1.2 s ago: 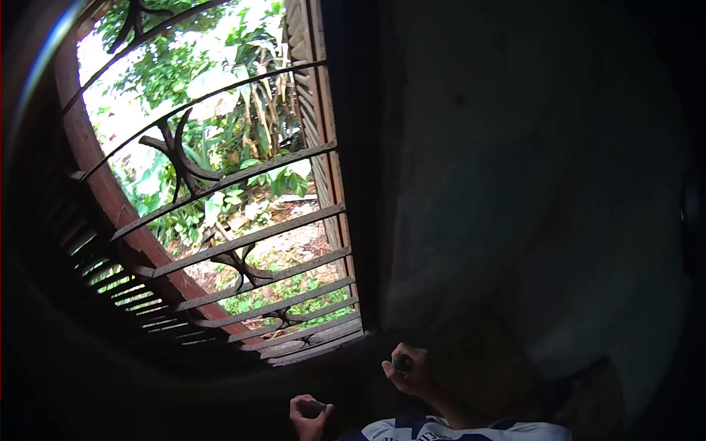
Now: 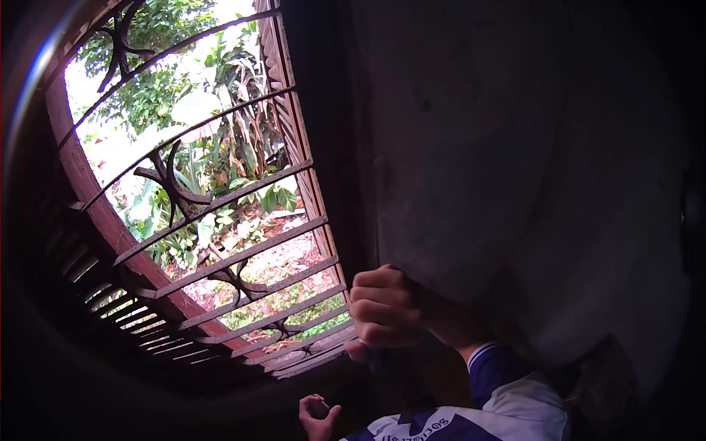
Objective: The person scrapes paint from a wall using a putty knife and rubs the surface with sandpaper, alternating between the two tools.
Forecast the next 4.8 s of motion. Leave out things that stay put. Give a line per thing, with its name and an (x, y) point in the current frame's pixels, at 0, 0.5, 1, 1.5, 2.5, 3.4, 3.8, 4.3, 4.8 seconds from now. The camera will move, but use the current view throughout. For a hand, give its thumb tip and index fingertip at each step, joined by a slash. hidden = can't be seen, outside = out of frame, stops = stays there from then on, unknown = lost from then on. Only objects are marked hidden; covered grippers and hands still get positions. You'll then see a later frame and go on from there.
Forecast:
putty knife with black and yellow handle: (378, 300) (380, 276) (381, 256) (369, 278) (385, 348) (435, 241) (448, 237) (458, 231) (455, 227)
rolled piece of sandpaper: (319, 410) (309, 408) (310, 410) (308, 411) (321, 408) (379, 359) (379, 363) (384, 353) (419, 324)
left hand: (340, 406)/(317, 398) (330, 406)/(310, 397) (329, 408)/(312, 400) (329, 410)/(309, 403) (331, 400)/(323, 401) (390, 347)/(388, 348) (388, 350)/(388, 352) (395, 339)/(391, 339) (430, 313)/(424, 311)
right hand: (350, 327)/(379, 314) (349, 299)/(375, 299) (351, 290)/(372, 290) (340, 292)/(366, 299) (383, 332)/(389, 334) (448, 260)/(455, 246) (457, 255)/(464, 242) (467, 244)/(473, 233) (469, 239)/(476, 226)

